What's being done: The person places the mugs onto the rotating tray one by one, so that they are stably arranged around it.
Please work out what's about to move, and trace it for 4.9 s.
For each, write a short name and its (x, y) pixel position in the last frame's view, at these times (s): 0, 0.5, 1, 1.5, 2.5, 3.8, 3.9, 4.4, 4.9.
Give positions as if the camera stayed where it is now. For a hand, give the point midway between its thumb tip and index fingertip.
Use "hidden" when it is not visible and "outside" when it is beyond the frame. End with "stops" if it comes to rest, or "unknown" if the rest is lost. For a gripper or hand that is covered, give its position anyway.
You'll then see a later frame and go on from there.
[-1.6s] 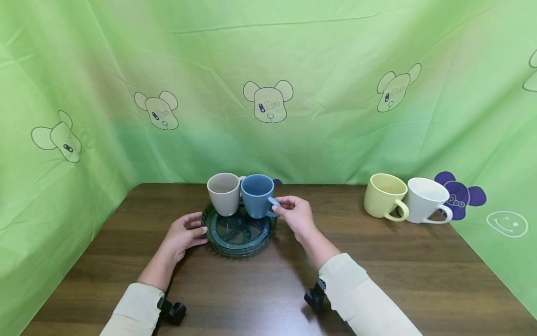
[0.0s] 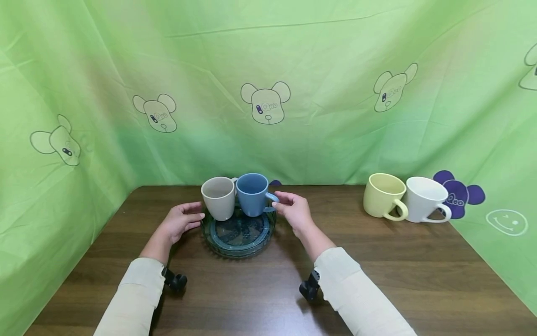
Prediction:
left hand: (217, 209) (218, 212) (218, 212) (219, 213) (218, 216) (217, 218) (217, 219) stops
right hand: (288, 198) (293, 202) (305, 207) (311, 211) (332, 213) (366, 217) (369, 218) (385, 218) (397, 217)

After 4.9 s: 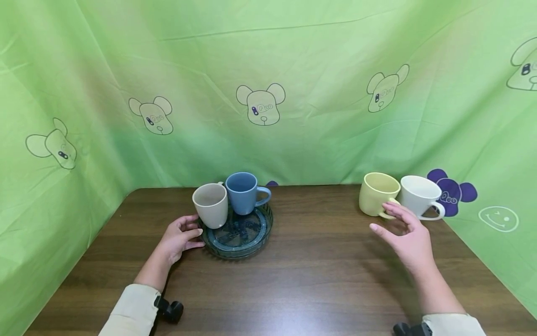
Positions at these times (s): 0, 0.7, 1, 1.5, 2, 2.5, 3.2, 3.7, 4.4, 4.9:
right hand: (391, 215) (407, 211) (411, 209) (409, 209) (410, 209) (405, 207) (407, 206) (407, 207) (406, 209) (402, 211)

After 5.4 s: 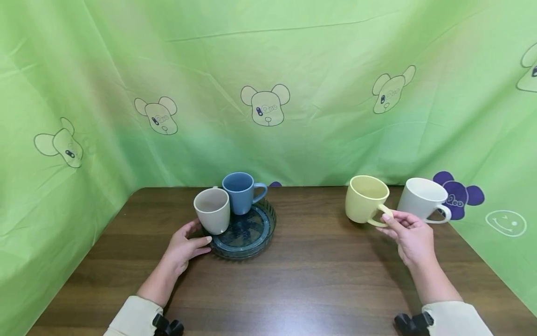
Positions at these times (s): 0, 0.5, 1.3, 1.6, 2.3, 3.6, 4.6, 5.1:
yellow mug: (367, 200) (354, 199) (335, 199) (328, 200) (319, 204) (297, 205) (280, 201) (275, 199)
right hand: (399, 214) (389, 214) (370, 213) (364, 214) (358, 217) (336, 216) (316, 212) (308, 209)

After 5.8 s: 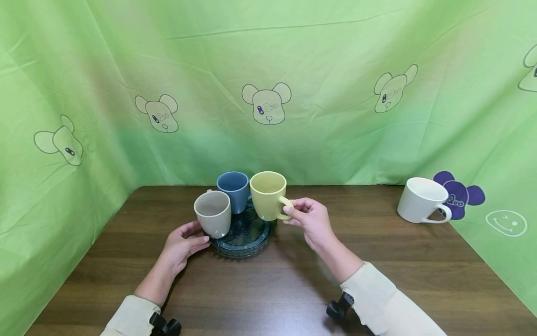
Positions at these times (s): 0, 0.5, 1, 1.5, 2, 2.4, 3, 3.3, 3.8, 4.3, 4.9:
yellow mug: (268, 196) (263, 197) (262, 197) (261, 201) stops
right hand: (299, 206) (293, 208) (289, 209) (287, 212) (288, 213) (288, 211) (290, 210) (291, 210) (291, 211) (295, 209) (308, 206)

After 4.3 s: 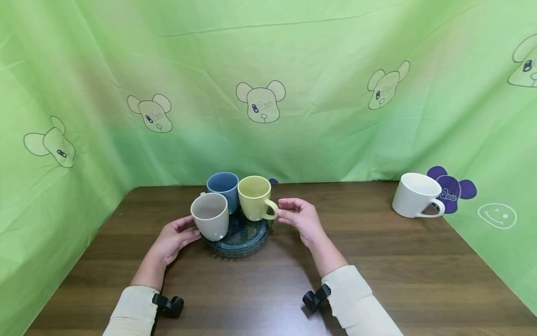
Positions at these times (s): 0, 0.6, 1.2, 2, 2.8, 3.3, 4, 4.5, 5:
blue mug: (224, 190) (224, 190) (224, 190) (221, 190) (219, 190) (218, 190) (214, 192) stops
right hand: (291, 207) (304, 204) (319, 200) (347, 194) (371, 192) (392, 192) (422, 198) (450, 205) (470, 209)

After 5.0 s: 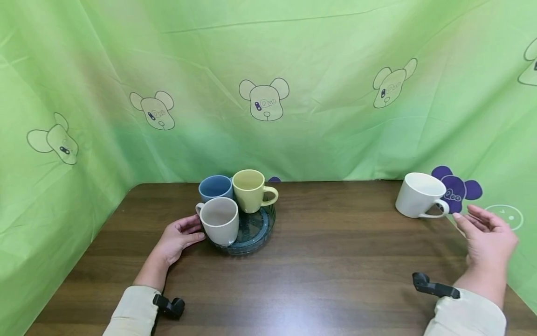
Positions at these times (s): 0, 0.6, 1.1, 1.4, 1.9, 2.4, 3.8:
white mug: (420, 195) (420, 195) (420, 195) (420, 195) (421, 196) (424, 195) (392, 190)
right hand: (475, 210) (464, 212) (454, 210) (451, 211) (451, 210) (448, 209) (422, 204)

